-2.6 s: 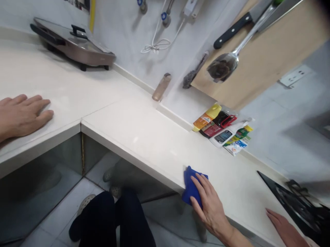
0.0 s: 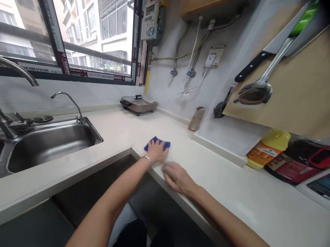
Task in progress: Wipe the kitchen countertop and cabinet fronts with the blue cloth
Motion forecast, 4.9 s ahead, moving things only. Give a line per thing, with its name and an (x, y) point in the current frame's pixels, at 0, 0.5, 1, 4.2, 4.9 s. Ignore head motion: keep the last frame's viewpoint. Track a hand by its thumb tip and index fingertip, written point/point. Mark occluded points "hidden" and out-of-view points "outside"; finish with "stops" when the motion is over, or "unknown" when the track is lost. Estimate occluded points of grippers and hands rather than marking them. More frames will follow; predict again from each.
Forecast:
blue cleaning cloth: (157, 145) (131, 135) (110, 124) (186, 139) (181, 162)
left hand: (169, 150)/(166, 144) (137, 140)/(137, 134) (117, 128)/(116, 122) (194, 148)/(193, 141) (182, 172)/(186, 166)
right hand: (167, 176)/(162, 175) (168, 175)/(161, 169) (168, 173)/(160, 167) unknown

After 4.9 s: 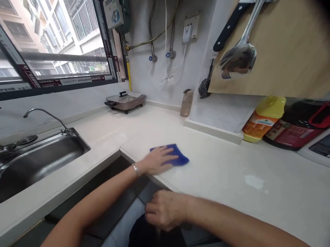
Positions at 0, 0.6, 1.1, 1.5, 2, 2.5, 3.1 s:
blue cleaning cloth: (171, 155) (137, 133) (173, 164) (222, 185) (222, 176) (207, 192) (130, 140)
left hand: (172, 166)/(178, 158) (141, 139)/(142, 132) (188, 183)/(192, 170) (243, 217)/(238, 181) (106, 151)/(107, 144) (104, 157)/(107, 147) (106, 156)/(108, 148)
right hand: (152, 221)/(154, 220) (155, 212)/(152, 211) (172, 154)/(164, 156) (220, 171)/(210, 167) (214, 176)/(208, 163) (206, 201)/(194, 177) (122, 141)/(124, 136)

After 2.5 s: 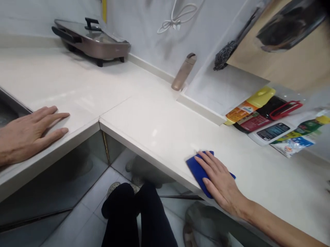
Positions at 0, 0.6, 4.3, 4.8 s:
blue cleaning cloth: (207, 172) (108, 108) (159, 92) (159, 85)
right hand: (203, 179)/(196, 158) (95, 109)/(98, 101) (156, 93)/(160, 90) (156, 85)/(161, 84)

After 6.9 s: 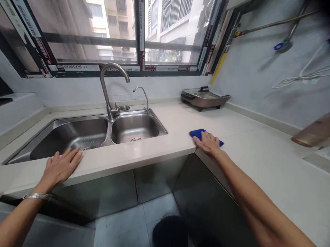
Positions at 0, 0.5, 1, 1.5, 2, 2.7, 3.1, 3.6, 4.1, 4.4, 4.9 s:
blue cleaning cloth: (203, 137) (134, 146) (144, 147) (91, 170) (88, 171) (179, 147) (191, 138) (180, 148) (191, 144) (195, 143) (187, 142)
left hand: (79, 154)/(77, 148) (84, 154)/(84, 148) (147, 147)/(148, 139) (92, 175)/(94, 159) (89, 180)/(95, 162) (183, 153)/(185, 141) (195, 137)/(193, 131) (182, 154)/(184, 140) (194, 150)/(196, 138) (197, 148)/(200, 138) (192, 141)/(188, 135)
right hand: (195, 136)/(202, 133) (129, 153)/(131, 141) (209, 164)/(203, 155) (227, 179)/(219, 163) (227, 181)/(221, 163) (229, 176)/(221, 160) (228, 174)/(221, 160) (225, 175)/(220, 161) (226, 174)/(221, 161) (226, 175)/(221, 162) (229, 175)/(223, 164)

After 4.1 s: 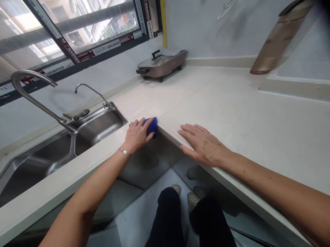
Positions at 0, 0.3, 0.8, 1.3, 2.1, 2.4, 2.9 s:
blue cleaning cloth: (149, 128) (152, 125) (144, 128) (157, 111) (215, 116) (214, 117) (313, 169)
left hand: (153, 133)/(152, 119) (155, 129)/(156, 118) (145, 126)/(144, 119) (160, 108)/(155, 103) (195, 110)/(192, 97) (140, 125)/(141, 117) (142, 130)/(145, 121)
right hand: (181, 146)/(176, 133) (181, 147)/(177, 134) (183, 146)/(178, 136) (183, 144)/(180, 139) (214, 118)/(205, 113) (205, 121)/(200, 113) (307, 178)/(310, 152)

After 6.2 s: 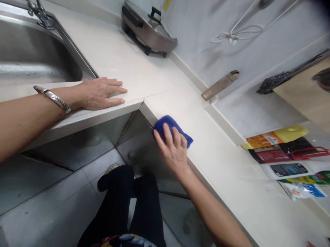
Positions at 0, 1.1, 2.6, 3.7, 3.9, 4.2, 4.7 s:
blue cleaning cloth: (171, 132) (153, 111) (213, 193) (159, 176) (172, 190) (172, 175) (168, 165)
right hand: (162, 144)/(153, 130) (143, 122)/(138, 109) (194, 194)/(189, 187) (157, 187)/(150, 180) (170, 201)/(161, 193) (168, 186)/(160, 177) (164, 175)/(155, 164)

